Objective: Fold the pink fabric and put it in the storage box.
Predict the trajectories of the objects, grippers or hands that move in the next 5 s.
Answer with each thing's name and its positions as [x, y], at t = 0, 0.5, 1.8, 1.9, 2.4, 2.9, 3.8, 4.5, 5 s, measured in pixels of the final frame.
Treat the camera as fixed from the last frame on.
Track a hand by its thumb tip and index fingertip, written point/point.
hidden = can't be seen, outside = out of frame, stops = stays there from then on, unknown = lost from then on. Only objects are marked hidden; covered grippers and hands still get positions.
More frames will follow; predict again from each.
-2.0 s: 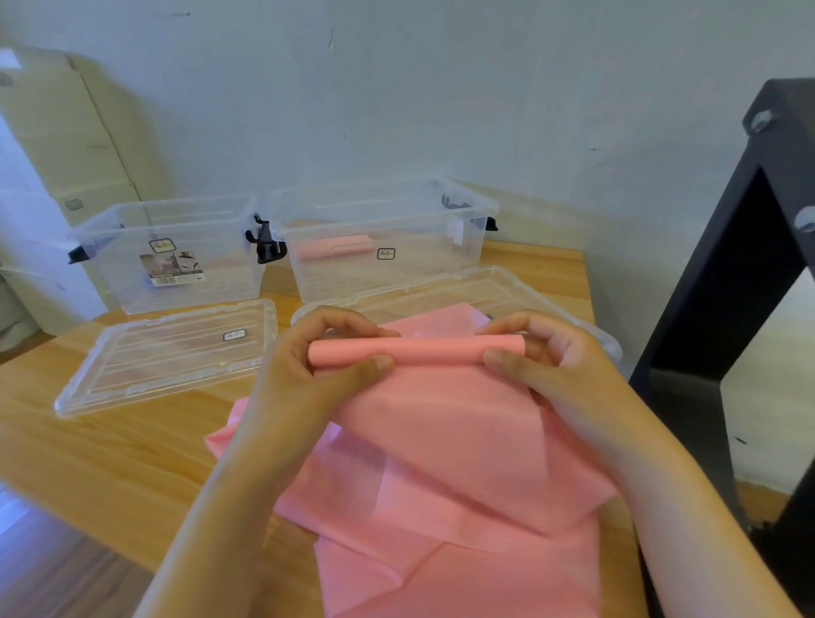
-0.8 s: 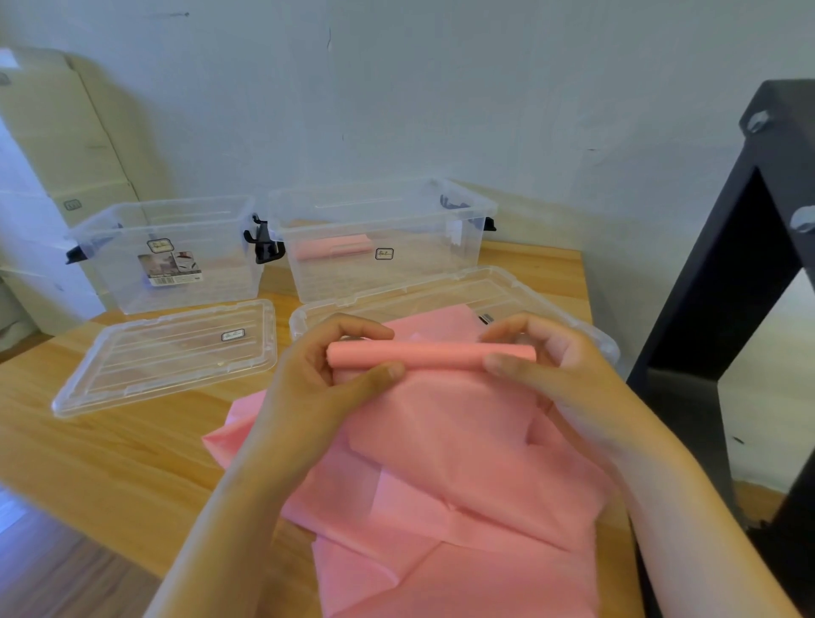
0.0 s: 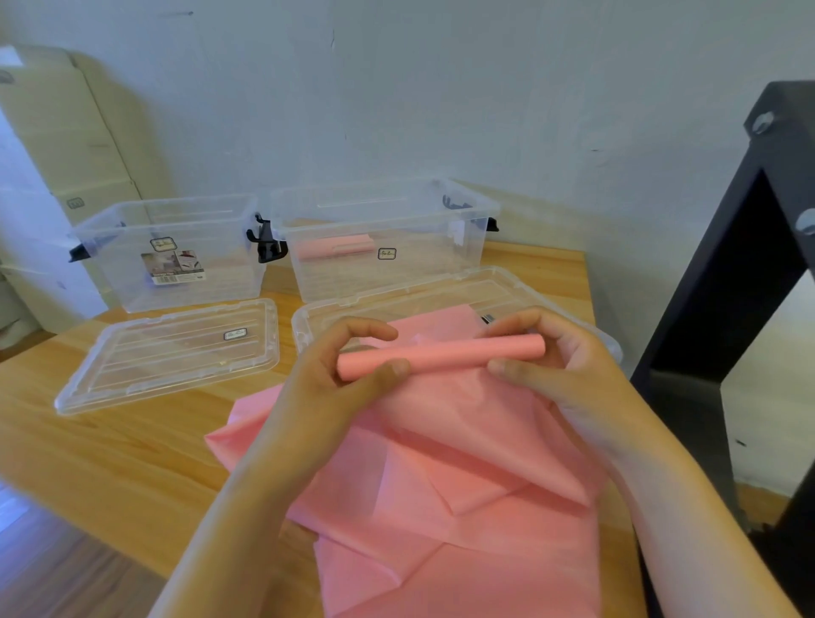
pink fabric strip: [444, 371] [448, 371] [453, 363] [458, 359] [459, 357] [452, 361] [449, 358] [446, 363] [453, 357]
left hand: [425, 367]/[404, 339] [414, 362]/[412, 360] [424, 361]/[406, 326] [411, 357]/[412, 338] [425, 349]/[411, 334] [414, 366]/[399, 328] [421, 366]/[406, 333] [421, 375]/[409, 346] [429, 369]/[409, 348]
right hand: [491, 367]/[487, 338] [491, 364]/[503, 344] [503, 343]/[508, 327] [504, 344]/[513, 324] [503, 342]/[517, 316] [502, 349]/[499, 328] [494, 359]/[496, 325] [496, 362]/[490, 333] [509, 346]/[504, 320]

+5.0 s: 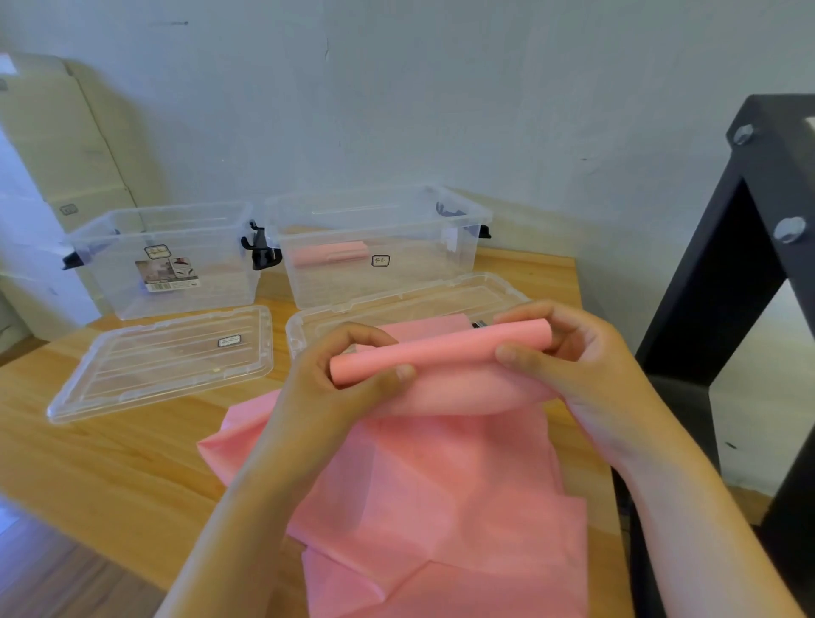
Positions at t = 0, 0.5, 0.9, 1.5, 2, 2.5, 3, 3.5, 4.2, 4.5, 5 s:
pink fabric strip: [443, 363] [442, 360] [434, 374] [431, 373] stops
left hand: [419, 375]/[400, 355] [399, 366]/[390, 345] [407, 378]/[395, 346] [401, 363]/[395, 342] [401, 364]/[393, 348] [403, 367]/[377, 330] [398, 382]/[378, 336] [414, 387]/[387, 336] [415, 371]/[393, 341] [407, 388]/[385, 342] [409, 378]/[391, 343]
right hand: [497, 353]/[493, 327] [493, 363]/[503, 321] [478, 364]/[483, 341] [475, 366]/[479, 345] [473, 367]/[477, 341] [463, 372]/[466, 348] [463, 384]/[468, 340] [475, 363]/[465, 343] [479, 353]/[483, 333] [480, 354]/[479, 322] [468, 376]/[472, 335]

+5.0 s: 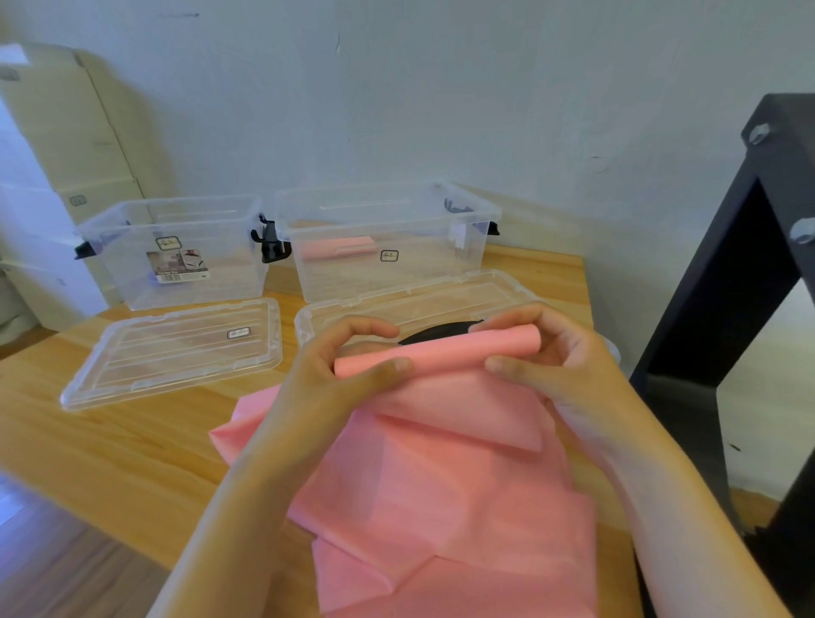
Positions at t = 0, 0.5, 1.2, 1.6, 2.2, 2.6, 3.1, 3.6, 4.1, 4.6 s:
pink fabric strip: [441, 366] [441, 368] [440, 366] [440, 366] [425, 356] [436, 368] [439, 364] [442, 365] [441, 360] [435, 366]
left hand: [423, 371]/[404, 336] [414, 363]/[407, 335] [422, 385]/[393, 336] [424, 362]/[400, 329] [403, 352]/[379, 320] [424, 383]/[393, 333] [416, 363]/[394, 330] [415, 356]/[397, 332] [411, 374]/[400, 328] [410, 355]/[387, 330]
right hand: [481, 371]/[485, 329] [484, 368]/[491, 341] [481, 360]/[484, 323] [480, 359]/[489, 317] [488, 342]/[496, 328] [473, 351]/[480, 323] [471, 374]/[485, 327] [481, 370]/[494, 334] [501, 355]/[504, 323] [489, 364]/[489, 329]

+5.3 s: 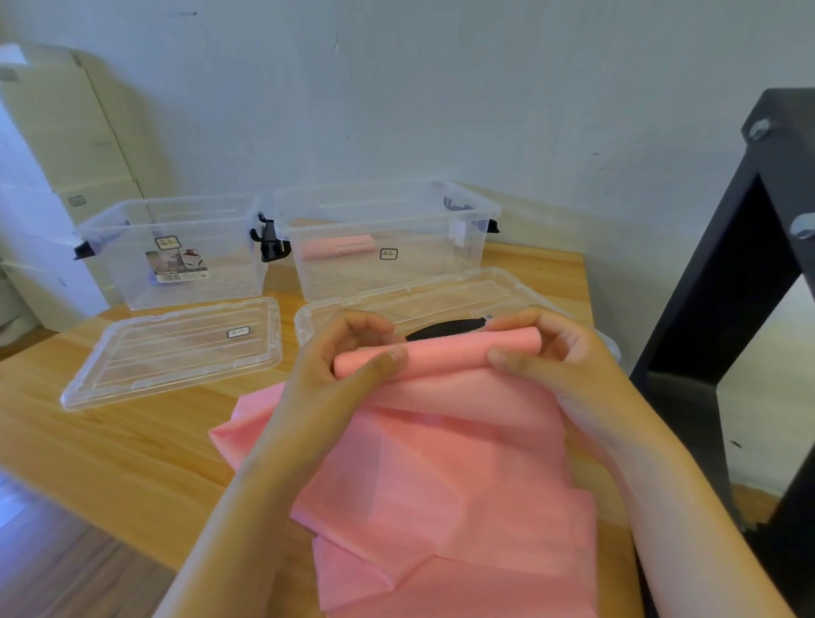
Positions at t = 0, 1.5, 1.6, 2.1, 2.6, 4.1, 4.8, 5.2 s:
pink fabric strip: [442, 364] [441, 368] [444, 368] [445, 368] [437, 368] [428, 364] [415, 341] [414, 342]
left hand: [404, 357]/[398, 336] [405, 384]/[395, 339] [410, 381]/[398, 339] [419, 379]/[400, 334] [413, 377]/[387, 327] [407, 379]/[390, 335] [394, 354]/[379, 329] [394, 356]/[376, 333]
right hand: [485, 363]/[487, 331] [489, 363]/[486, 323] [492, 362]/[491, 324] [487, 357]/[492, 324] [488, 357]/[484, 327] [471, 362]/[476, 333] [481, 335]/[493, 310] [486, 337]/[495, 316]

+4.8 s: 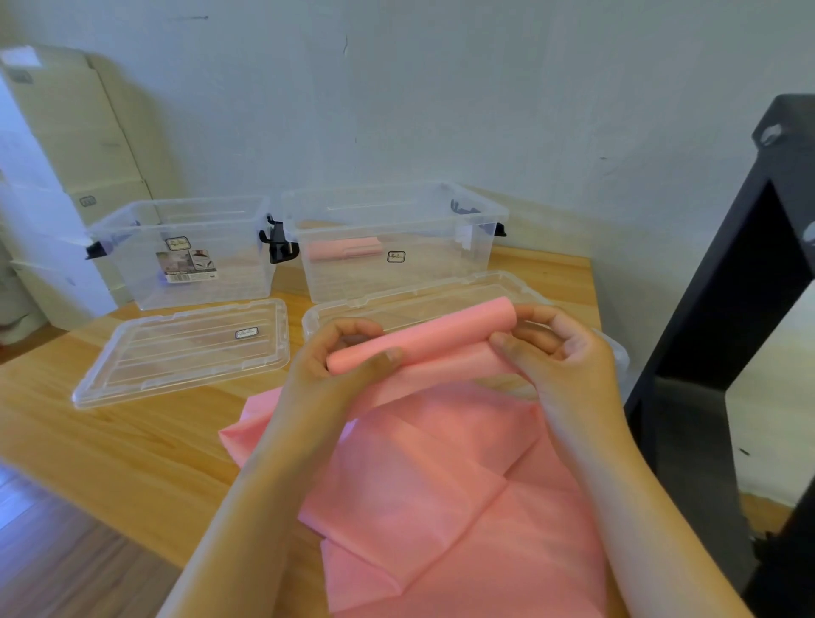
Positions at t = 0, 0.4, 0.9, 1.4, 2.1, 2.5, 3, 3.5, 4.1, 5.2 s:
pink fabric strip: [425, 344] [425, 345] [414, 348] [416, 349] [434, 373] [432, 365] [439, 363] [446, 358] [392, 240] [347, 182]
left hand: [405, 358]/[389, 332] [405, 359]/[387, 336] [397, 361]/[378, 344] [401, 369]/[381, 339] [424, 390]/[400, 351] [417, 371]/[393, 348] [427, 382]/[403, 354] [390, 379]/[381, 342] [288, 250]/[296, 248] [292, 171]/[292, 176]
right hand: [490, 339]/[503, 315] [496, 341]/[506, 320] [492, 350]/[494, 326] [497, 348]/[492, 326] [469, 364]/[469, 351] [463, 385]/[469, 348] [473, 378]/[479, 339] [506, 362]/[505, 332] [506, 225]/[503, 216] [384, 180]/[383, 181]

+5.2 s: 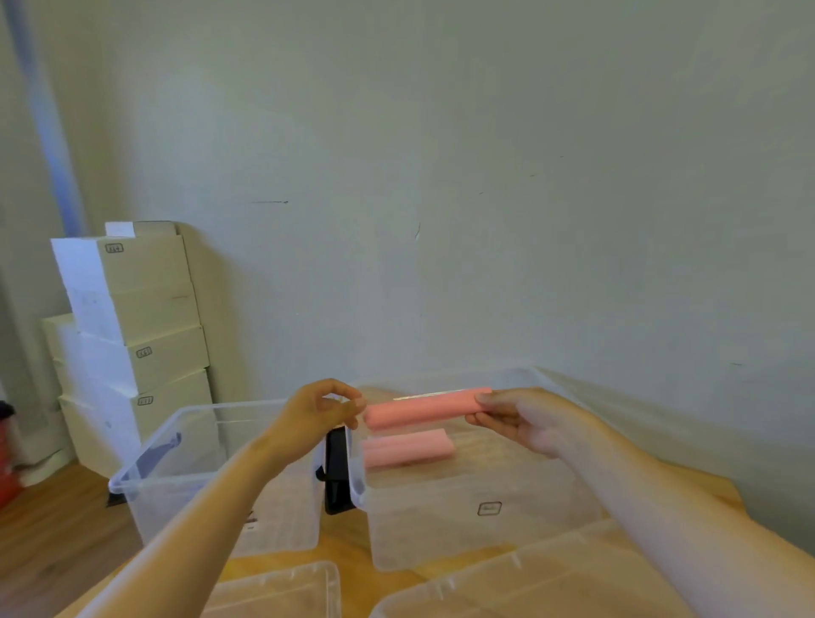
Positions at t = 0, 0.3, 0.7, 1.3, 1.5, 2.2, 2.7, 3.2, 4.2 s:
pink fabric strip: [428, 408] [421, 438] [417, 454] [413, 464] [410, 460] [414, 465] stops
left hand: [365, 401]/[363, 403] [367, 422]/[368, 409] [365, 416]/[368, 402] [366, 416]/[370, 405] [367, 415]/[370, 404] [368, 415]/[370, 405] [369, 415]/[370, 408] [389, 421]/[386, 414] outside
right hand: [473, 403]/[470, 402] [465, 430]/[464, 429] [463, 443]/[460, 444] [453, 453]/[451, 457] [453, 449]/[448, 452] [447, 456]/[458, 454] [449, 456]/[460, 455] [438, 425]/[432, 405] outside

